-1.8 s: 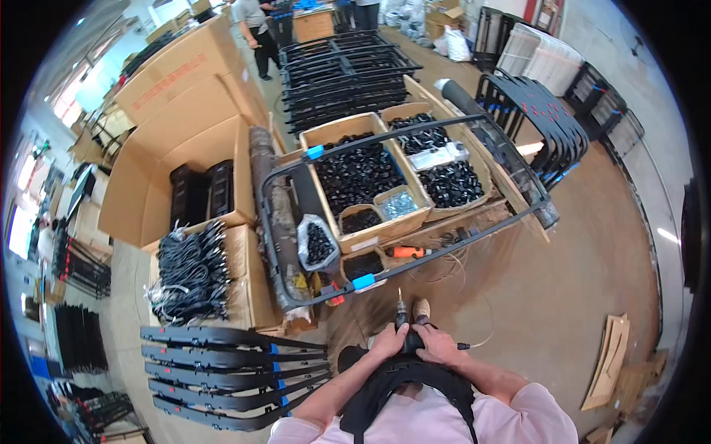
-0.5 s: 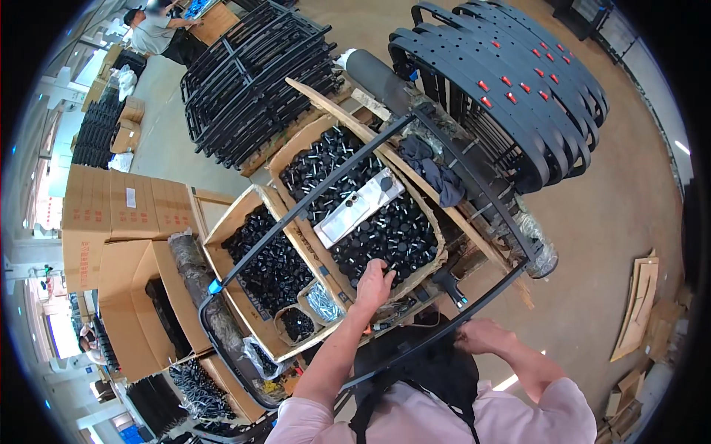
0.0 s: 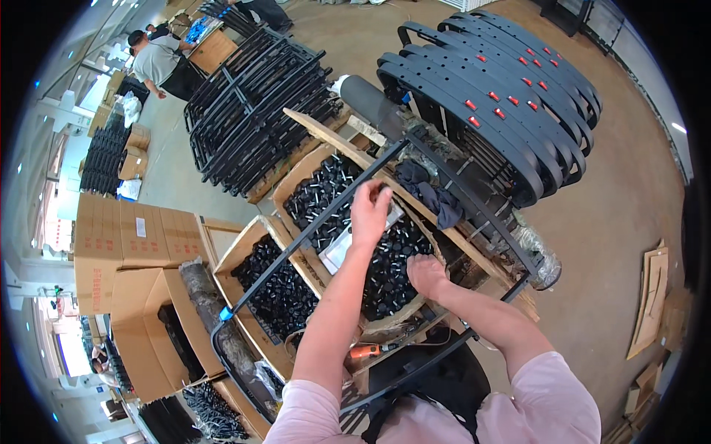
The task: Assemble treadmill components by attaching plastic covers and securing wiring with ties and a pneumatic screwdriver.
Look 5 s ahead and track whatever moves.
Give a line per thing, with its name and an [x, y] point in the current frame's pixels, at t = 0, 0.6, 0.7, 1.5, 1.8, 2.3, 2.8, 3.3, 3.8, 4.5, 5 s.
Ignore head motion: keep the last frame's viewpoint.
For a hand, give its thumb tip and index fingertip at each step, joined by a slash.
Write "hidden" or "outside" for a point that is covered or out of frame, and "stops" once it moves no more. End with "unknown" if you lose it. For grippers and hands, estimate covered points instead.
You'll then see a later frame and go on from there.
black threaded knob foot: [378, 192] [398, 139] [399, 138] [402, 136] [404, 138] [405, 140] [401, 136] [403, 139] [403, 139] [413, 137] [409, 140]
black threaded knob foot: hidden [460, 288] [479, 293] [533, 288] [545, 287] [536, 283] [537, 276] [541, 276] [540, 280] stops
left hand: [392, 191]/[385, 184] [401, 142]/[397, 132] [401, 143]/[400, 131] [404, 137]/[408, 131] [404, 138]/[406, 129] [410, 140]/[410, 132] [404, 138]/[408, 128] [407, 139]/[408, 130] [406, 140]/[406, 130] [406, 137]/[410, 129] [414, 141]/[412, 131]
right hand: [418, 269]/[420, 267] [453, 302]/[454, 290] [473, 303]/[471, 291] [531, 297]/[537, 284] [542, 294]/[546, 282] [532, 292]/[539, 279] [534, 281]/[542, 277] [533, 282]/[547, 278] [530, 289]/[548, 284] [547, 293]/[549, 290] [546, 292]/[550, 286]

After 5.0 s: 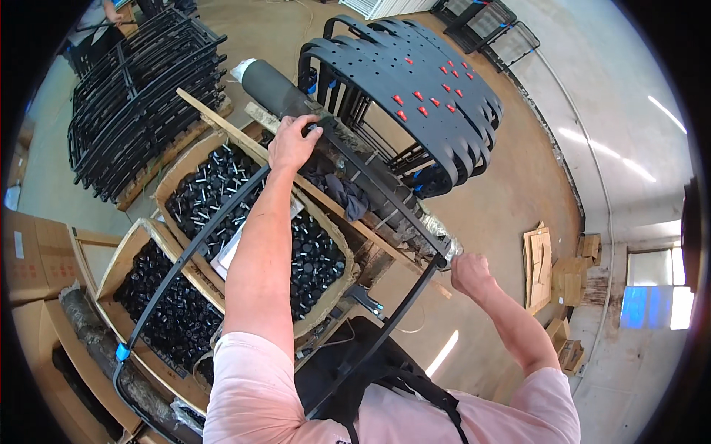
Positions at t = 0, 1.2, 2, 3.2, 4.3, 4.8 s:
black threaded knob foot: hidden hidden hidden hidden [285, 360] [300, 370]
black threaded knob foot: hidden hidden hidden hidden [203, 166] [178, 247]
left hand: [317, 130]/[314, 120] [276, 121]/[254, 102] [319, 128]/[297, 127] [202, 189]/[200, 177] [292, 365]/[283, 350] [306, 376]/[300, 356]
right hand: [452, 270]/[455, 264] [437, 265]/[450, 258] [435, 265]/[447, 259] [440, 263]/[451, 261] [211, 170]/[208, 165] [188, 251]/[175, 244]

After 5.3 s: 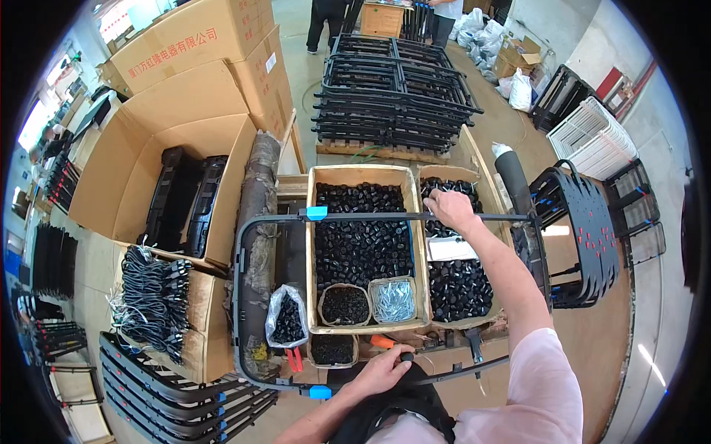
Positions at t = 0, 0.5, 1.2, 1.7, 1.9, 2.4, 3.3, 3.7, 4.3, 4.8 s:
black threaded knob foot: [407, 356] [410, 370] [441, 381] [442, 375] [445, 374] [448, 370] [452, 371] [448, 372] [456, 371] [450, 373]
black threaded knob foot: [429, 205] [431, 206] [434, 211] [435, 213] [439, 210] [436, 214] [434, 219] [442, 215] [440, 214] [436, 215]
left hand: [409, 366]/[410, 352] [413, 377]/[413, 364] [441, 389]/[450, 377] [439, 381]/[450, 368] [438, 380]/[447, 373] [446, 379]/[447, 374] [452, 380]/[455, 375] [448, 378]/[453, 366] [456, 379]/[459, 368] [448, 376]/[457, 369]
right hand: [427, 202]/[436, 201] [424, 197]/[439, 200] [428, 208]/[427, 202] [425, 202]/[431, 195] [429, 205]/[436, 200] [428, 209]/[434, 202] [435, 213]/[442, 200] [443, 203]/[443, 196] [451, 206]/[450, 201] [440, 203]/[440, 199]

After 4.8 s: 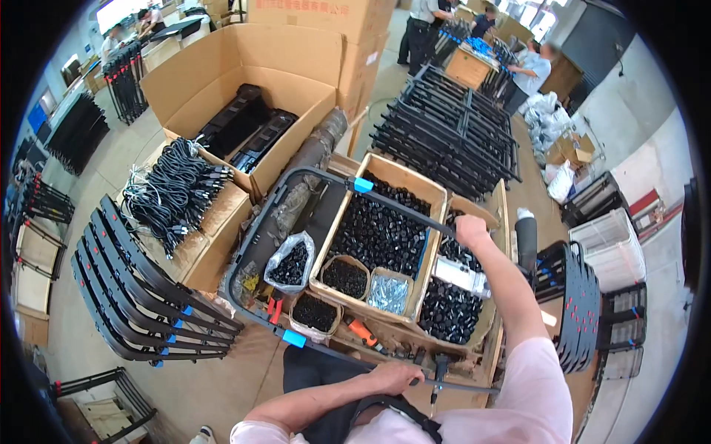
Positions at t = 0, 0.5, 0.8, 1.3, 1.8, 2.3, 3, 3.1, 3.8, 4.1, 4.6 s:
black threaded knob foot: [416, 380] [423, 378] [412, 378] [425, 375] [410, 374] [421, 372] [419, 370] hidden hidden hidden [432, 370]
black threaded knob foot: [457, 231] [459, 232] [443, 226] [447, 237] [440, 236] hidden hidden hidden hidden hidden hidden
black cable with connectors: hidden hidden hidden hidden hidden [163, 215] [191, 199] [199, 190] [327, 310] [339, 335] [350, 330]
left hand: [413, 381]/[423, 379] [419, 389]/[424, 381] [408, 382]/[416, 375] [416, 383]/[429, 365] [198, 225]/[186, 223] [170, 210]/[166, 218] [189, 200]/[187, 183] [205, 209]/[202, 186] [325, 334]/[324, 331] [331, 349]/[325, 339] [340, 344]/[332, 335]
right hand: [461, 229]/[462, 227] [465, 232]/[465, 228] [450, 226]/[450, 221] [448, 246]/[454, 238] [412, 382]/[417, 369] [420, 376]/[431, 371] [422, 375]/[425, 361] [424, 376]/[432, 362] [418, 370]/[444, 359] [422, 367]/[436, 376] [426, 371]/[440, 374]

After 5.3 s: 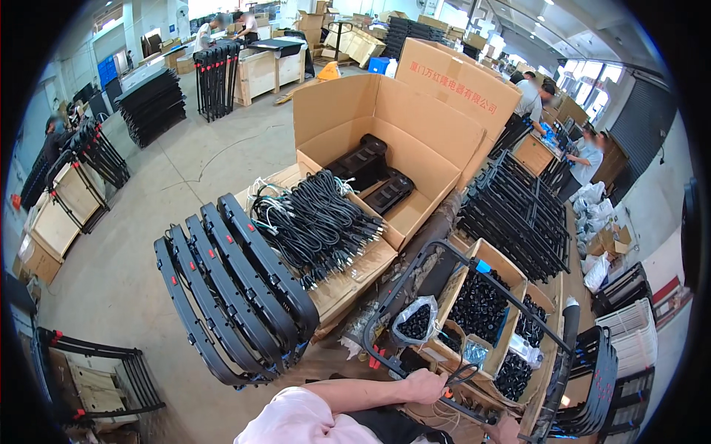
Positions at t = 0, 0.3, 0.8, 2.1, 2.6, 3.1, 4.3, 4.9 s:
black cable with connectors: [455, 377] [457, 375] [455, 376] [458, 377] [453, 373] [455, 375] [474, 380] [485, 410]
left hand: [446, 390]/[437, 382] [447, 390]/[437, 383] [446, 389]/[437, 381] [448, 389]/[437, 383] [443, 388]/[433, 381] [443, 388]/[432, 381] [462, 390]/[458, 404] [466, 425]/[453, 434]
right hand: [486, 425]/[501, 424] [483, 432]/[499, 423] [491, 415]/[498, 416] [479, 440]/[496, 429] [490, 436]/[493, 432] [487, 434]/[493, 427] [520, 347]/[514, 347] [563, 354]/[559, 352]

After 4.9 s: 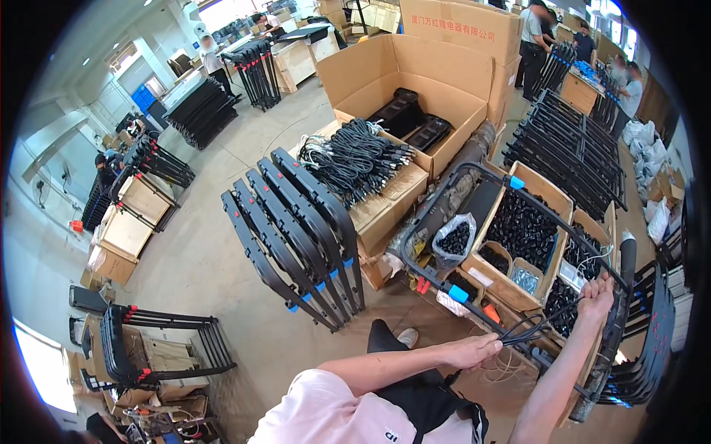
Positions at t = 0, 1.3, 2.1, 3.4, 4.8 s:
black cable with connectors: [527, 332] [507, 356] [427, 324] [407, 312] [407, 311]
left hand: [501, 343]/[489, 355] [492, 317]/[503, 315] [420, 292]/[430, 295] [413, 285]/[417, 292] [397, 320]/[399, 319]
right hand: [611, 276]/[605, 271] [513, 368]/[500, 359] [431, 330]/[424, 328] [412, 320]/[405, 322] [419, 284]/[421, 290]

